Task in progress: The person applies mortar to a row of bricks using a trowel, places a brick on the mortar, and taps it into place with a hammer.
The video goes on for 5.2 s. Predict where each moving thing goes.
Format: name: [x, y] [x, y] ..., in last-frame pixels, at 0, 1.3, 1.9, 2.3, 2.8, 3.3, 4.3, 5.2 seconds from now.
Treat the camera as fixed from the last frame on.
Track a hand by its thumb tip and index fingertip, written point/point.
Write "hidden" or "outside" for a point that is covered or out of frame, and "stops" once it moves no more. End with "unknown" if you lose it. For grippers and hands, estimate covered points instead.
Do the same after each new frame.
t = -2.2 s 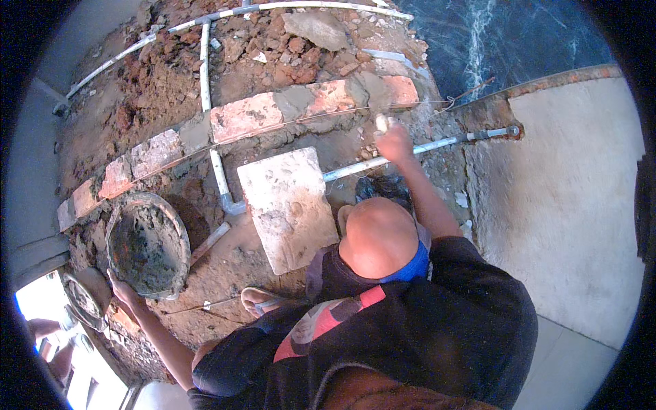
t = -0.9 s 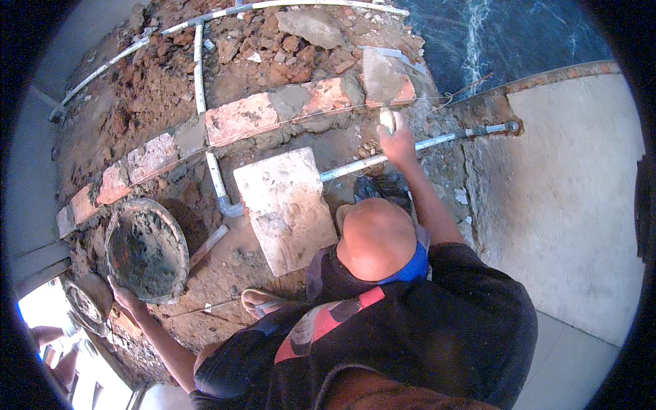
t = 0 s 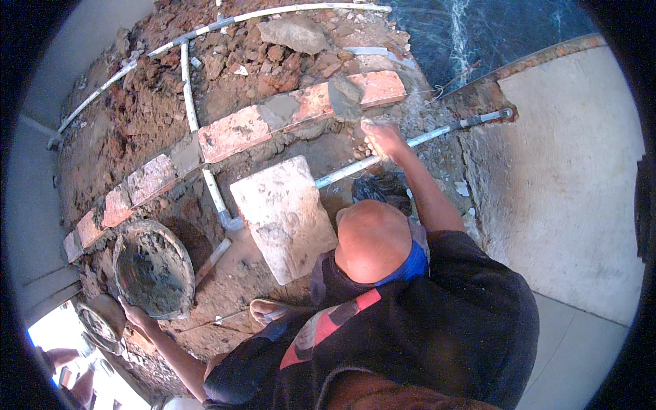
pointed trowel with wooden handle: [351, 109] [170, 196] [187, 222] [176, 234] [190, 205] [185, 250] [192, 263] [198, 231]
black mortar bucket: [154, 270] [172, 247] [172, 247] [167, 254] [167, 252] [166, 260] [167, 259] [169, 250]
left hand: [120, 295]/[126, 294] [122, 267]/[131, 260] [125, 258]/[134, 249] [122, 268]/[135, 263] [124, 268]/[135, 262] [126, 280]/[136, 271] [125, 279]/[134, 271] [124, 270]/[135, 265]
right hand: [364, 125]/[366, 136] [191, 194]/[195, 193] [209, 224]/[209, 219] [212, 223]/[204, 221] [219, 201]/[219, 194] [205, 228]/[199, 227] [208, 262]/[214, 255] [218, 229]/[221, 223]

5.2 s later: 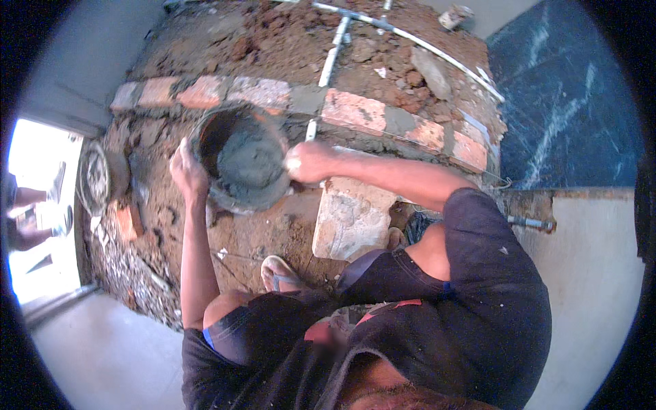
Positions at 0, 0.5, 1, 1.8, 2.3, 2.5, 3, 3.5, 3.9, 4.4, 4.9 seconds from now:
pointed trowel with wooden handle: [275, 162] [272, 160] [411, 138] [492, 170] [367, 130] [352, 122] [296, 130] [284, 178] [268, 167] [259, 166] [289, 158]
black mortar bucket: [241, 158] [232, 162] [206, 164] [196, 166] [217, 155] [214, 161] [247, 156] [262, 166] [249, 163] stops
left hand: [184, 141]/[194, 147] [171, 150]/[171, 143] [151, 159]/[153, 160] [145, 161]/[142, 162] [160, 143]/[159, 142] [156, 152]/[152, 148] [193, 131]/[199, 137] [224, 136]/[229, 146] [204, 138]/[213, 143] [199, 142]/[205, 149] [205, 143]/[212, 147]
right hand: [296, 173]/[299, 170] [302, 179]/[297, 170] [426, 173]/[421, 163] [497, 165]/[489, 161] [390, 164]/[390, 151] [374, 159]/[377, 150] [347, 142]/[339, 132] [302, 182]/[305, 176] [303, 178]/[297, 166] [290, 178]/[289, 175] [316, 159]/[321, 156]

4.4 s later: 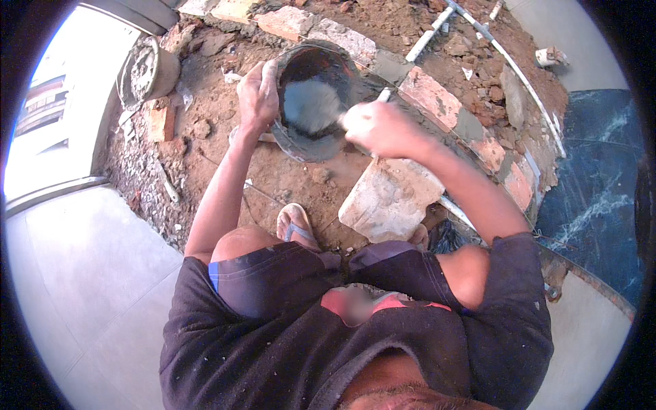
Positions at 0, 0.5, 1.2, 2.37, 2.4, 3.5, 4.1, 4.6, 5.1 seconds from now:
pointed trowel with wooden handle: [326, 111] [357, 116] [348, 108] [533, 211] [533, 213] [536, 228] [512, 241] [499, 223] [482, 183]
black mortar bucket: [315, 100] [318, 103] [312, 99] [274, 89] stops
left hand: [273, 63]/[275, 73] [279, 66]/[284, 74] [256, 76]/[247, 70] [205, 74]/[206, 73] [205, 73]/[206, 73] [209, 73]/[209, 77] [210, 76]/[210, 81] [211, 70]/[211, 78] [204, 91]/[205, 99]
right hand: [354, 135]/[353, 132] [384, 128]/[389, 127] [383, 143]/[385, 132] [536, 214]/[530, 211] [535, 214]/[528, 211] [526, 240]/[532, 241] [511, 246]/[509, 239] [499, 228]/[495, 220] [479, 234]/[474, 234]

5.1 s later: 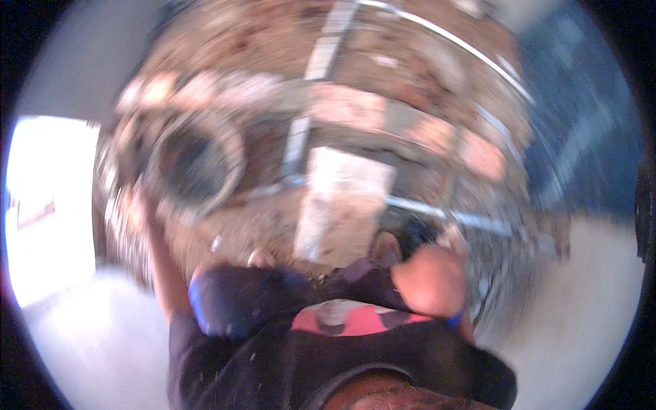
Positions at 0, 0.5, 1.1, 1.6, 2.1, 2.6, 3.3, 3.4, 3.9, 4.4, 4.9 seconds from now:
pointed trowel with wooden handle: [431, 180] [339, 128] [208, 178] [225, 165] [225, 165] hidden hidden hidden hidden hidden hidden
short orange brick: [134, 203] [134, 203] [145, 196] [118, 225] [230, 45] [521, 170] [513, 181] [514, 181] [517, 186] stops
left hand: [156, 171]/[161, 177] [150, 216]/[139, 225] [153, 199]/[142, 202] [130, 194]/[116, 193] [228, 63]/[193, 2] [510, 182]/[524, 148] [503, 191]/[516, 161] [503, 193]/[516, 163] [506, 199]/[518, 168] [507, 190]/[519, 170] [506, 190]/[515, 175]
right hand: [449, 231]/[443, 233] [384, 167]/[379, 153] [234, 182]/[233, 156] [421, 179]/[430, 160] [446, 238]/[452, 228] [462, 257]/[468, 251] [462, 257]/[466, 252] [462, 256]/[465, 251] [468, 253]/[472, 248] [471, 261]/[474, 257] [439, 274]/[442, 276]

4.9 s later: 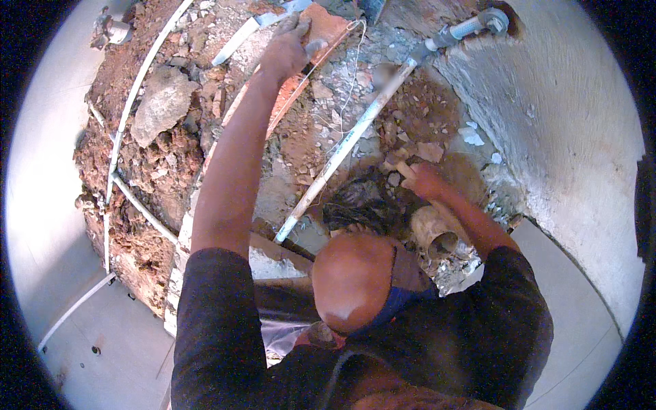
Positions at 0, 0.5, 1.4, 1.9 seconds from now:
hammer with wooden handle: [430, 195] [407, 127] [357, 55] [359, 59]
left hand: [323, 44]/[307, 19] [311, 45]/[289, 17] [319, 47]/[294, 20] [317, 49]/[298, 19]
right hand: [401, 188]/[411, 176] [375, 107]/[377, 103] [318, 24]/[328, 32] [324, 28]/[333, 35]

